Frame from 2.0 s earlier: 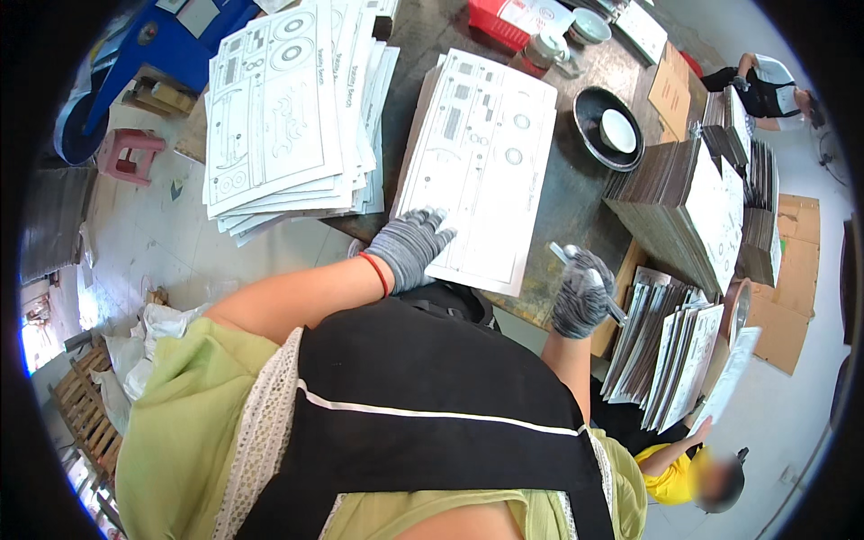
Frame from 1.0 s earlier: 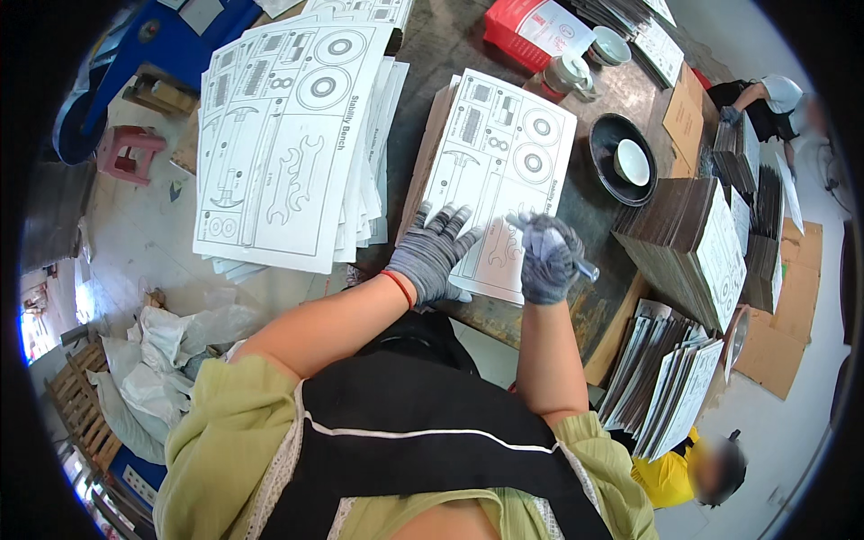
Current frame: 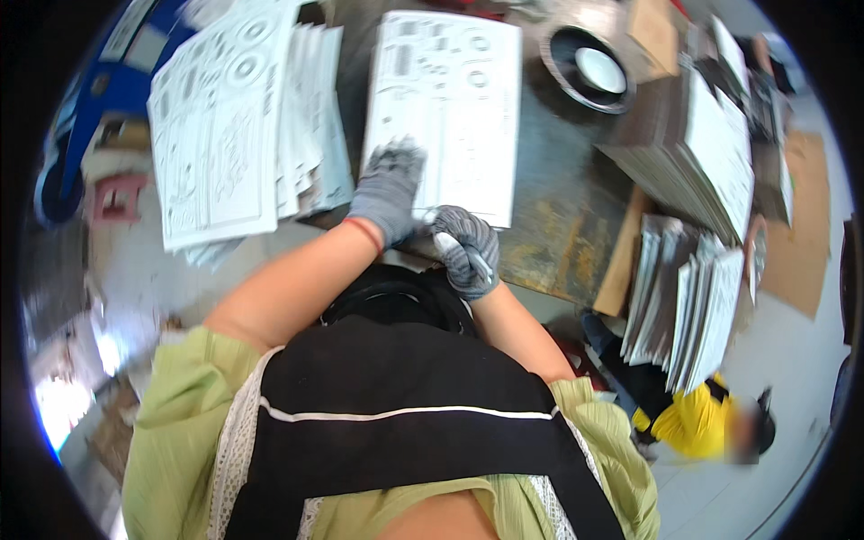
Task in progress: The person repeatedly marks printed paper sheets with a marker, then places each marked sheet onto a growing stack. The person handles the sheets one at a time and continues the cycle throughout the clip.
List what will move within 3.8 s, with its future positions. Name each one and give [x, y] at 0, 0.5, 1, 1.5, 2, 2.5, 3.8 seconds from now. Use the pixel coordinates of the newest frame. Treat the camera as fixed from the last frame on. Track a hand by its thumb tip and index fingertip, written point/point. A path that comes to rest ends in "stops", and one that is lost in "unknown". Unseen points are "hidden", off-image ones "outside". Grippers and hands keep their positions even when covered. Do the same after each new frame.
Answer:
silver marker pen: [459, 248] [622, 296] [542, 201] [482, 114] [459, 261] [611, 251] [463, 149]
printed tool-diagram sheet: [445, 115] [333, 11] [207, 136] [207, 136] [207, 136] [207, 136] hidden
printed tool-diagram sheet: hidden [443, 121] [443, 121] [443, 121] [443, 121] [463, 123] [205, 142]
left hand: [425, 216]/[415, 156] [244, 155]/[239, 109] [310, 250]/[317, 206] [437, 224]/[432, 153] [431, 222]/[420, 148] [396, 219]/[399, 178] [433, 236]/[427, 168]
right hand: [429, 247]/[433, 238] [612, 285]/[595, 260] [520, 178]/[506, 179] [463, 101]/[453, 93] [430, 250]/[437, 251] [614, 242]/[595, 236] [433, 137]/[431, 123]

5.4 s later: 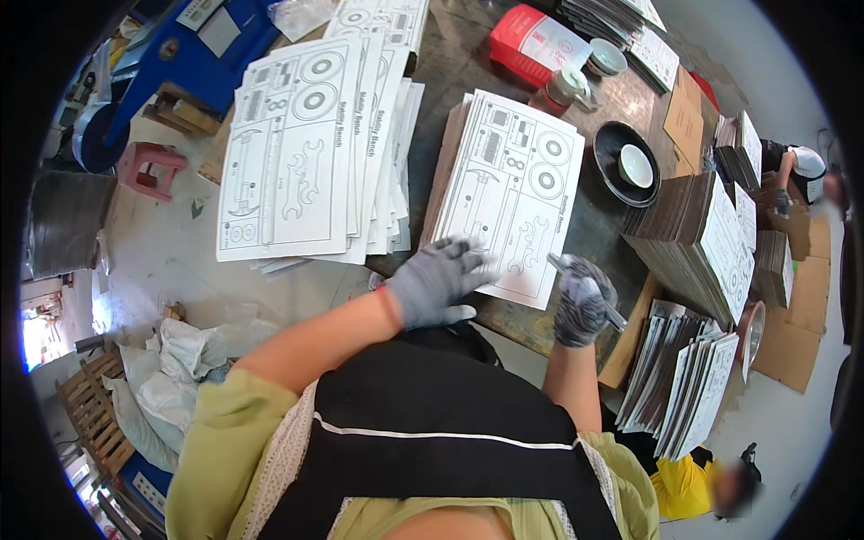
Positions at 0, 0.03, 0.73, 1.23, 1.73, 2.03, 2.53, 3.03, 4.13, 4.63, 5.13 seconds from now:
silver marker pen: [590, 293] [586, 288] [537, 218] [499, 328] [611, 335] [624, 328] [588, 295] [549, 197] [572, 279] [540, 288] [564, 253]
printed tool-diagram sheet: [512, 196] [512, 196] [512, 196] [512, 196] [517, 217] [299, 70] [291, 152] [291, 152] [291, 152] [291, 152] hidden
printed tool-diagram sheet: hidden hidden hidden hidden hidden [506, 188] [506, 188] [506, 188] [501, 184] [505, 179] [380, 83]
left hand: [465, 311]/[484, 271] [472, 308]/[494, 259] [489, 291]/[494, 229] [479, 284]/[486, 221] [474, 298]/[491, 253] [270, 194]/[261, 157] [464, 308]/[486, 269] [489, 285]/[494, 231] [442, 262]/[421, 223] [455, 250]/[448, 240] [273, 213]/[282, 213]
right hand: [592, 281]/[576, 267] [585, 273]/[569, 266] [524, 199]/[522, 184] [480, 312]/[486, 308] [614, 325]/[603, 313] [626, 319]/[614, 314] [586, 283]/[573, 266] [550, 184]/[541, 196] [559, 275]/[557, 271] [532, 295]/[547, 274] [543, 242]/[537, 236]

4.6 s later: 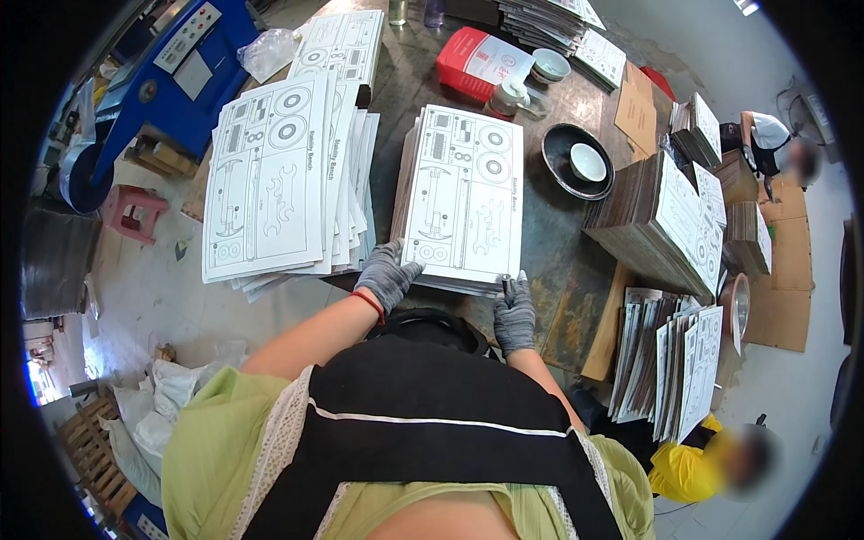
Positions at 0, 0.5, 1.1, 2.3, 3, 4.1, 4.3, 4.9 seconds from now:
silver marker pen: [508, 289] [522, 248] [503, 223] [522, 304] [510, 283] [458, 313] [471, 302] [580, 281]
printed tool-diagram sheet: [466, 193] [342, 115] [270, 176] [270, 176] hidden hidden hidden hidden
printed tool-diagram sheet: hidden [463, 194] [463, 194] [460, 198] [253, 169] [275, 183] stops
printed tool-diagram sheet: hidden hidden hidden hidden [457, 199] [457, 199] [457, 199] [204, 136]
left hand: [421, 259]/[415, 251] [255, 230]/[263, 230] [440, 293]/[438, 253] [419, 257]/[401, 232] [197, 228]/[180, 202] [446, 280]/[445, 229] [446, 282]/[444, 230] [225, 203]/[219, 179]
right hand: [500, 295]/[514, 275] [500, 241]/[494, 236] [496, 216]/[485, 217] [505, 296]/[502, 303] [500, 281]/[495, 280] [439, 307]/[441, 299] [455, 294]/[460, 291] [580, 278]/[575, 288]

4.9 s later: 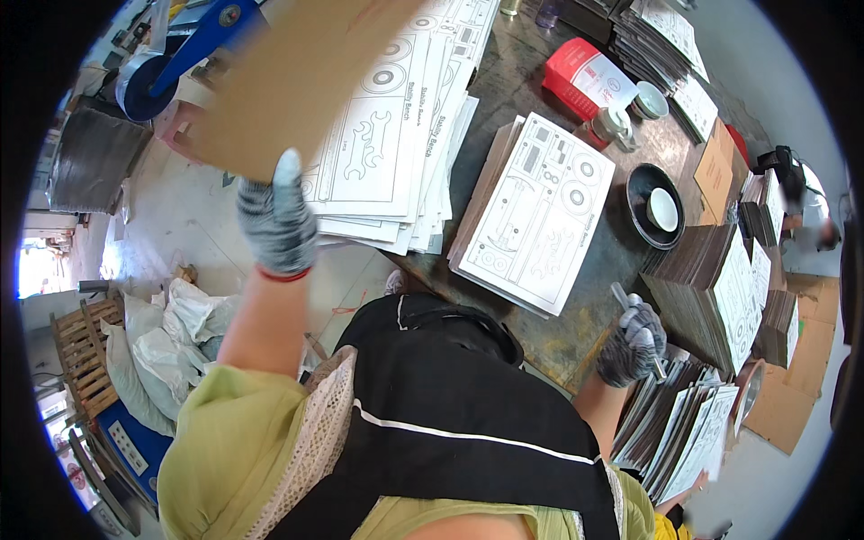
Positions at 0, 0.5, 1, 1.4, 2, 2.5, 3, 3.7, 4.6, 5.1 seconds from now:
silver marker pen: [640, 331] [585, 259] [550, 234] [503, 335] [656, 354] [586, 271] [551, 240] [614, 348] [584, 270] [551, 245]
printed tool-diagram sheet: [294, 74] [355, 146] [355, 146] [355, 146] [355, 146] hidden hidden hidden hidden hidden
printed tool-diagram sheet: [539, 212] [539, 212] [539, 212] [539, 212] [313, 54] [351, 142] [351, 142] [351, 142] hidden hidden
printed tool-diagram sheet: hidden hidden hidden hidden [542, 213] [542, 213] [542, 213] [548, 216] [348, 128] [348, 128]
left hand: [306, 156]/[304, 127] [501, 309]/[519, 261] [508, 297]/[515, 238] [497, 277]/[510, 234] [344, 140]/[334, 101] [497, 307]/[517, 266] [507, 297]/[520, 240] [520, 292]/[524, 249] [499, 306]/[516, 270] [510, 301]/[516, 242]
right hand: [642, 328]/[633, 336] [590, 242]/[571, 243] [537, 221]/[538, 216] [488, 320]/[492, 307] [658, 351]/[650, 351] [585, 256]/[572, 263] [536, 234]/[538, 219] [610, 342]/[601, 339] [582, 254]/[568, 262] [538, 232]/[541, 220]

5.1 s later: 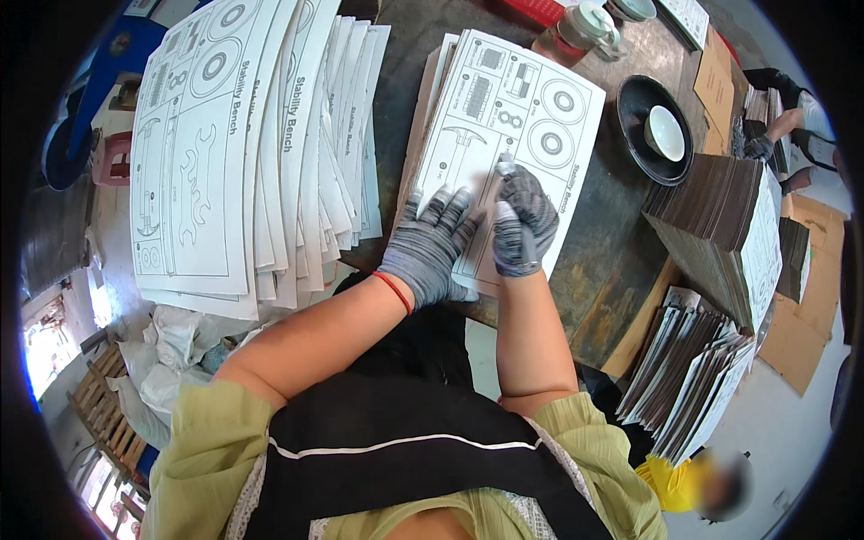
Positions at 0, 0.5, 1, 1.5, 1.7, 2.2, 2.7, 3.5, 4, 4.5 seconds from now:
silver marker pen: [518, 216] [479, 325] [629, 367] [602, 326] [574, 335] [599, 409] [492, 406] [562, 407] [587, 398] [589, 443]
printed tool-diagram sheet: [513, 159] [513, 159] [518, 207] [518, 196] [534, 201] [675, 155] outside [205, 145] stops
left hand: [475, 290]/[472, 209] [461, 273]/[469, 205] [451, 316]/[462, 250] [444, 316]/[455, 253] [448, 316]/[462, 256] [476, 281]/[547, 278] [210, 261]/[203, 214] outside outside [451, 297]/[477, 229]
right hand: [498, 200]/[498, 181] [467, 309]/[469, 303] [637, 347]/[611, 338] [590, 316]/[572, 325] [550, 331]/[541, 338] [561, 423]/[554, 393] [459, 425]/[465, 390] [577, 389]/[550, 403] [592, 377]/[568, 398] [580, 457]/[575, 449]

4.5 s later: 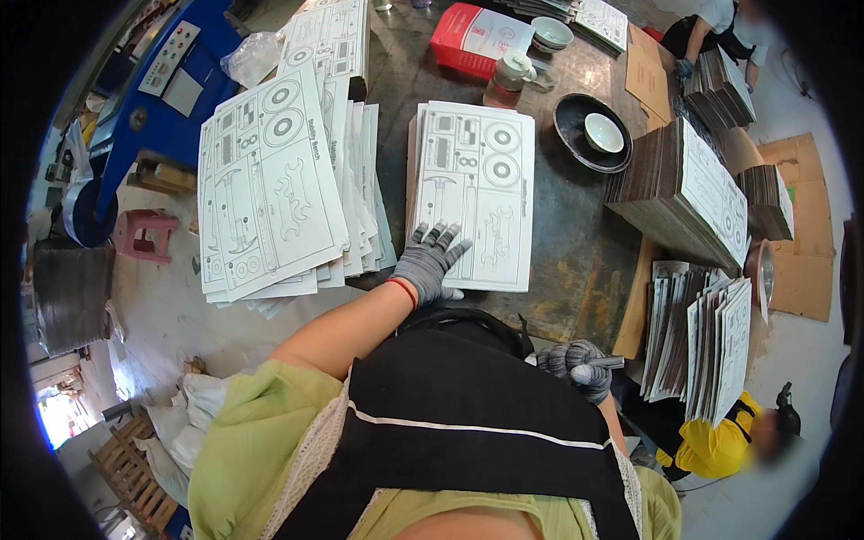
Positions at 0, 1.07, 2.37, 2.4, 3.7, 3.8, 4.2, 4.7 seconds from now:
silver marker pen: [589, 362] [495, 210] [605, 301] [599, 299] [526, 212] [517, 199] [491, 229] [492, 302]
printed tool-diagram sheet: [475, 197] [475, 197] [438, 131] [424, 87] [261, 202] stops
left hand: [458, 295]/[468, 239] [475, 282]/[459, 219] [373, 207]/[387, 176] [328, 201]/[333, 164] [473, 288]/[469, 228] [472, 289]/[469, 228] [470, 281]/[460, 222] [465, 275]/[459, 220]
right hand: [582, 370]/[581, 376] [477, 201]/[472, 190] [617, 297]/[604, 292] [612, 296]/[600, 289] [522, 198]/[515, 205] [514, 184]/[516, 201] [471, 220]/[469, 213] [481, 301]/[476, 289]

